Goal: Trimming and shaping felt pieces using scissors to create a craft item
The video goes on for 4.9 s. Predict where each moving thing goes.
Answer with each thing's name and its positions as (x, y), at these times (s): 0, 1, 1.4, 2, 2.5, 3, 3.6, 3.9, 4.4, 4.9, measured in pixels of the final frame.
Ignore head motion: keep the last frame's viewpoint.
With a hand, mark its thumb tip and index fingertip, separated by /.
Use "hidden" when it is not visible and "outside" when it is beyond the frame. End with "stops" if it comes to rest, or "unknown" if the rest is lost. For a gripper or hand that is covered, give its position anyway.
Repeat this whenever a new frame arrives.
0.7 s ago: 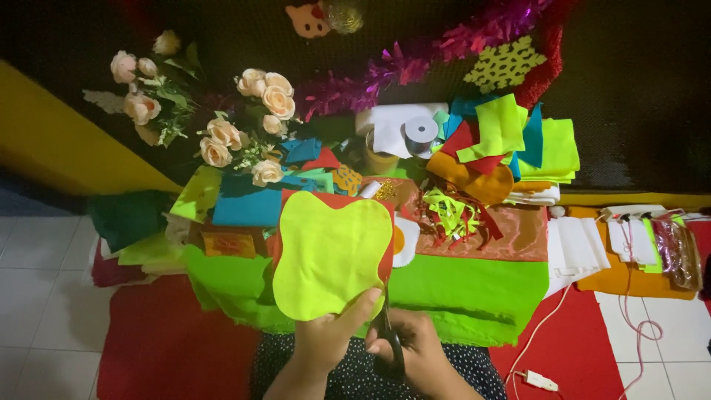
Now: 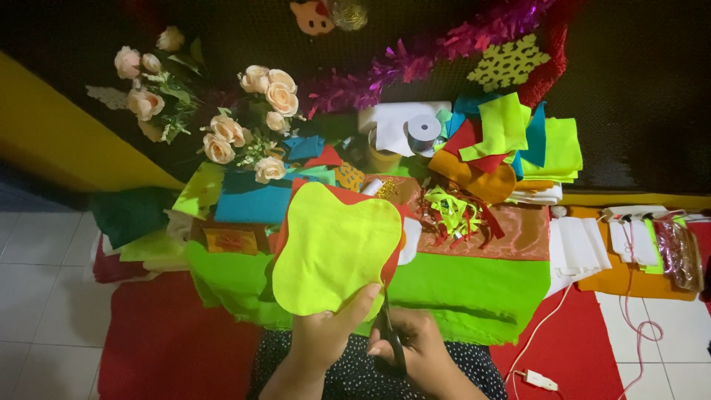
neon yellow felt shape layered on red felt: (338, 251) (344, 251) (344, 251) (348, 252) (352, 253) stops
left hand: (370, 295)/(362, 270) (375, 300)/(368, 278) (374, 302)/(365, 275) (376, 306)/(368, 277) (379, 308)/(373, 288) (383, 310)/(380, 295) (382, 307)/(379, 292) (383, 307)/(380, 294) (383, 303)/(379, 282) (386, 308)/(378, 285)

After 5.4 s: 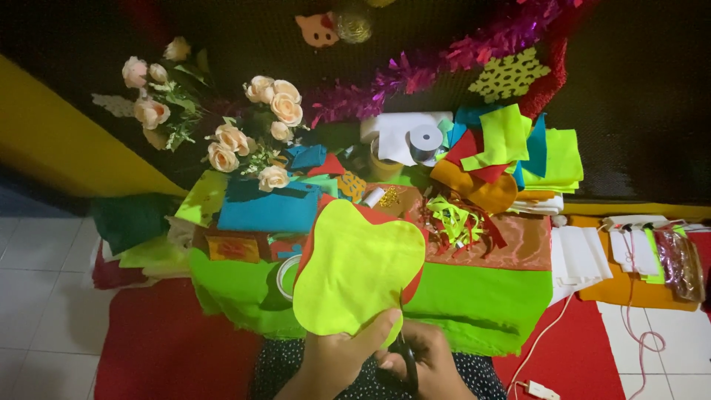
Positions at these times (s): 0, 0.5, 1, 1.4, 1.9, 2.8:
neon yellow felt shape layered on red felt: (358, 270) (353, 281) (354, 292) (353, 296) (354, 299) (354, 305)
black-handled scissors: (402, 347) (406, 348) (405, 355) (405, 360) (409, 366) (413, 378)
left hand: (389, 321)/(383, 299) (317, 322)/(328, 263) (335, 303)/(332, 291) (337, 302)/(337, 285) (338, 304)/(339, 281) (338, 314)/(342, 299)
right hand: (377, 362)/(382, 357) (379, 367)/(391, 368) (378, 376)/(390, 363) (380, 378)/(387, 363) (386, 375)/(385, 364) (382, 371)/(387, 371)

